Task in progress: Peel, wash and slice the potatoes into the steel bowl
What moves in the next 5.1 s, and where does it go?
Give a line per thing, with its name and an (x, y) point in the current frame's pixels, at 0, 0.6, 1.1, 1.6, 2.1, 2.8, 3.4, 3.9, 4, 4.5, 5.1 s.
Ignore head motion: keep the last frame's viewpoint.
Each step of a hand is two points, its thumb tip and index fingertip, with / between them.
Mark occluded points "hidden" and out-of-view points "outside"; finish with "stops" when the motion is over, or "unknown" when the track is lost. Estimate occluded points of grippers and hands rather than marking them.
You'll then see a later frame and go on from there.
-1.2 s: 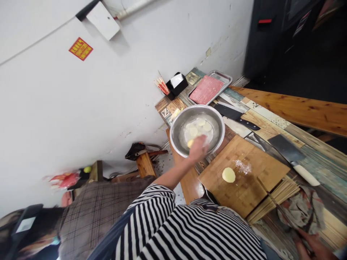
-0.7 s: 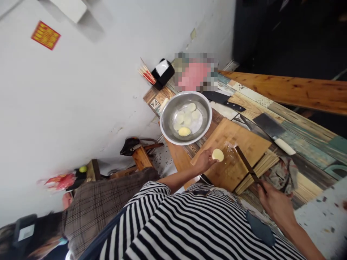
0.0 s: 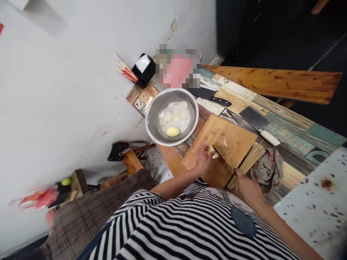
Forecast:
left hand: (212, 151)/(209, 149) (208, 162)/(213, 156) (206, 159)/(206, 162) (207, 159)/(208, 162) (208, 159)/(207, 161) (209, 157)/(209, 159) (209, 158)/(211, 157) (209, 157)/(212, 155) (208, 157)/(212, 155) (209, 158)/(212, 154) (209, 158)/(207, 160)
right hand: (237, 177)/(234, 171) (238, 175)/(233, 169) (252, 186)/(238, 177) (253, 186)/(240, 178) (255, 186)/(241, 177) (253, 186)/(242, 185) (251, 181)/(240, 181) (247, 180)/(238, 179) (246, 179)/(237, 177) (238, 173)/(236, 175) (251, 180)/(240, 183)

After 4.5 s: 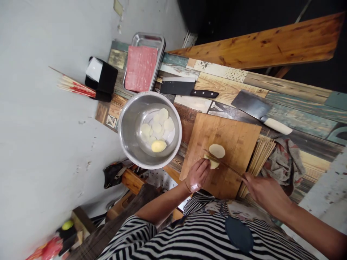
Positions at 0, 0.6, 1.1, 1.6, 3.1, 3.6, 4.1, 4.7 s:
dark-bladed cleaver: (227, 166) (228, 178) (229, 176) hidden (230, 178) (229, 175) (225, 167) (230, 180)
left hand: (209, 171)/(212, 165) (209, 172)/(208, 173) (210, 171)/(210, 170) (209, 171)/(210, 168) (208, 173)/(211, 170) (208, 173)/(211, 169) (208, 172)/(212, 166) (208, 174)/(210, 171)
right hand: (249, 180)/(248, 184) (271, 200)/(257, 207) (271, 198)/(258, 202) unknown

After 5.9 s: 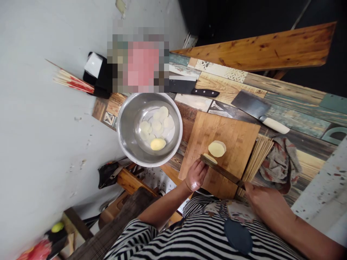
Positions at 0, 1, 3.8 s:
dark-bladed cleaver: (225, 173) (222, 162) (224, 169)
right hand: (257, 193)/(248, 194) (240, 177)/(242, 182) (248, 183)/(243, 186)

